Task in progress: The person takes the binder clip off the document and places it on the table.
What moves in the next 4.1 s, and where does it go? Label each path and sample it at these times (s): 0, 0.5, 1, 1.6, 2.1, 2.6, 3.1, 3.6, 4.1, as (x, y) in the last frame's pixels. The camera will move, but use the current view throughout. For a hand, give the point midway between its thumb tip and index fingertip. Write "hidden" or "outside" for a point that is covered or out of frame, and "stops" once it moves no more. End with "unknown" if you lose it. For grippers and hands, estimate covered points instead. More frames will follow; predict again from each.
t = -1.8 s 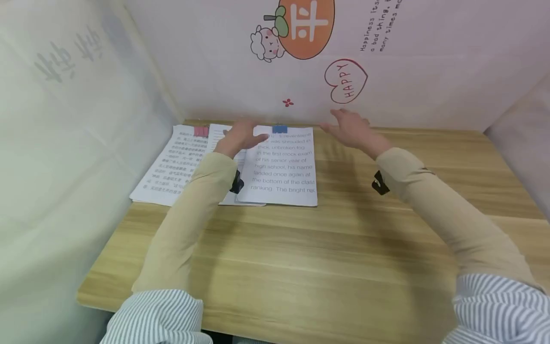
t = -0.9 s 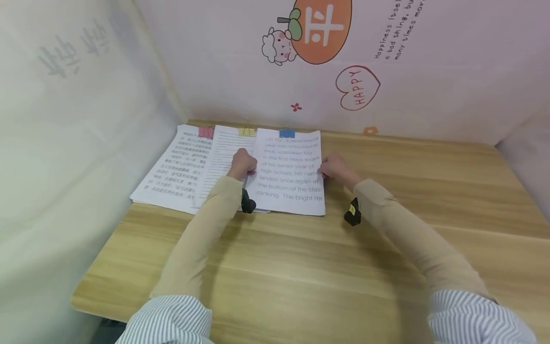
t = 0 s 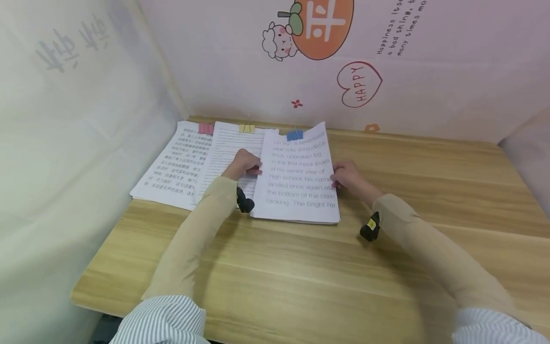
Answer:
large-print English document: (297, 176) (307, 192) (317, 208) (322, 215) (324, 218) (328, 218) (327, 224) (327, 224) (332, 229)
blue binder clip: (295, 136) (302, 148) (307, 158) (313, 163) (315, 163) (319, 162) (322, 166) stops
left hand: (265, 163) (275, 164) (281, 164) (286, 163) (286, 163) (290, 163) (294, 165) (317, 154) (332, 154)
right hand: (336, 175) (348, 191) (359, 204) (366, 212) (366, 213) (364, 191) (365, 177) stops

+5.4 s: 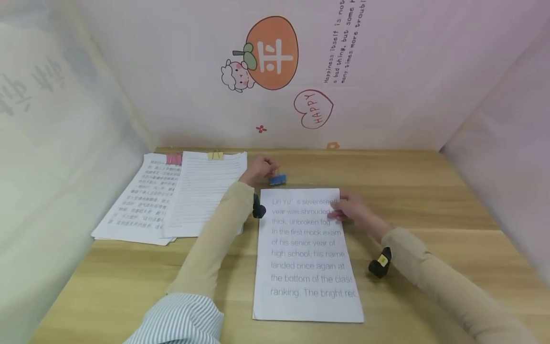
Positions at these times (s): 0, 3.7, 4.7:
large-print English document: (305, 248) hidden (417, 224)
small-print document: (205, 192) (208, 190) (221, 213)
yellow binder clip: (215, 156) (212, 153) (228, 166)
left hand: (283, 167) (177, 190) (192, 211)

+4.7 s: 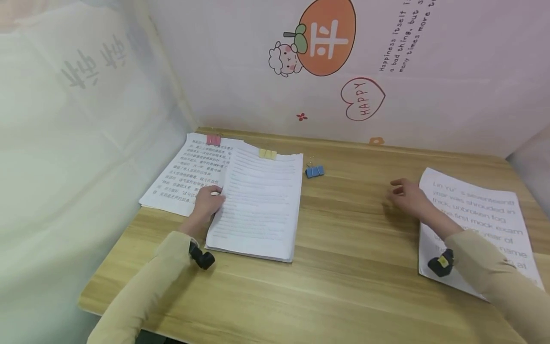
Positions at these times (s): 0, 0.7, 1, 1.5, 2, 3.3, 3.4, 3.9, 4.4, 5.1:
small-print document: (259, 201) (279, 217) (288, 220) (293, 220) (298, 231) (306, 247) stops
yellow binder clip: (267, 154) (290, 165) (300, 165) (301, 162) (301, 172) (302, 183) (302, 184) (301, 173) (289, 171) (286, 171)
left hand: (229, 195) (248, 207) (255, 206) (259, 210) (266, 198) (310, 171) (311, 171) (308, 160) (297, 159) (295, 159)
right hand: (395, 187) (349, 197) (337, 199) (339, 197) (343, 202) (347, 212) stops

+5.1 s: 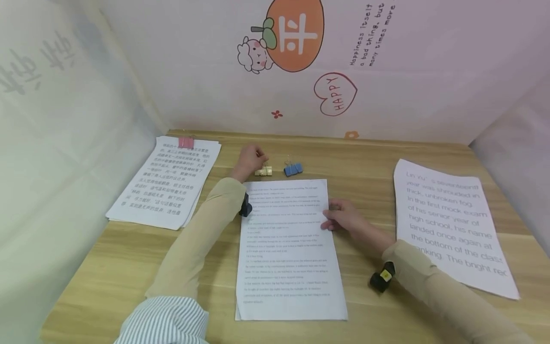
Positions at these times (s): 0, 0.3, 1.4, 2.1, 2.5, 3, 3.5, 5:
small-print document: (289, 246) (298, 242) (344, 220) (346, 215) stops
left hand: (272, 158) (271, 157) (271, 158) (271, 158) (269, 155) (201, 154) (139, 184) (136, 188)
right hand: (329, 208) (340, 206) (390, 191) (386, 191) stops

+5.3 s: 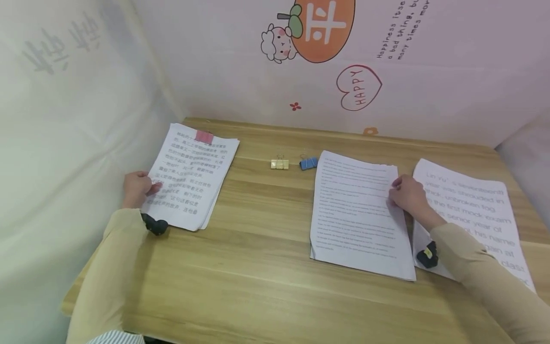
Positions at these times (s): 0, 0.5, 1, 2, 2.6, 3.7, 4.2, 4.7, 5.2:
Chinese-text document: (192, 176) (195, 186) (200, 196) (214, 206) (214, 205) (230, 216) stops
pink binder clip: (204, 137) (211, 143) (218, 149) (233, 155) (232, 155) (237, 160) stops
left hand: (152, 178) (157, 187) (161, 193) (175, 199) (177, 198) (238, 139) (247, 142) (249, 148) (249, 146)
right hand: (398, 188) (376, 183) (333, 186) (260, 186) (261, 181) (269, 182) stops

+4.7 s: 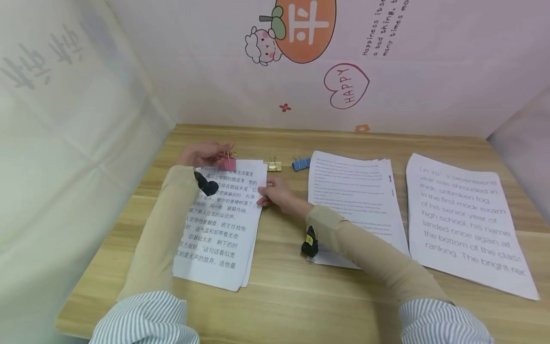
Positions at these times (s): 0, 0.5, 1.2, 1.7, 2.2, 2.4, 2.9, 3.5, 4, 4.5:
Chinese-text document: (221, 222) (219, 223) (220, 223) (220, 224) (221, 223) (224, 224) (225, 225) (227, 226) (234, 231) (239, 230)
pink binder clip: (227, 163) (228, 164) (229, 158) (229, 154) (229, 151) (232, 155) (236, 158) stops
left hand: (239, 151) (239, 149) (239, 143) (238, 139) (238, 138) (243, 142) (249, 150) stops
right hand: (263, 186) (263, 187) (264, 189) (264, 190) (264, 189) (264, 189) (264, 190) (264, 190) (271, 193) (276, 191)

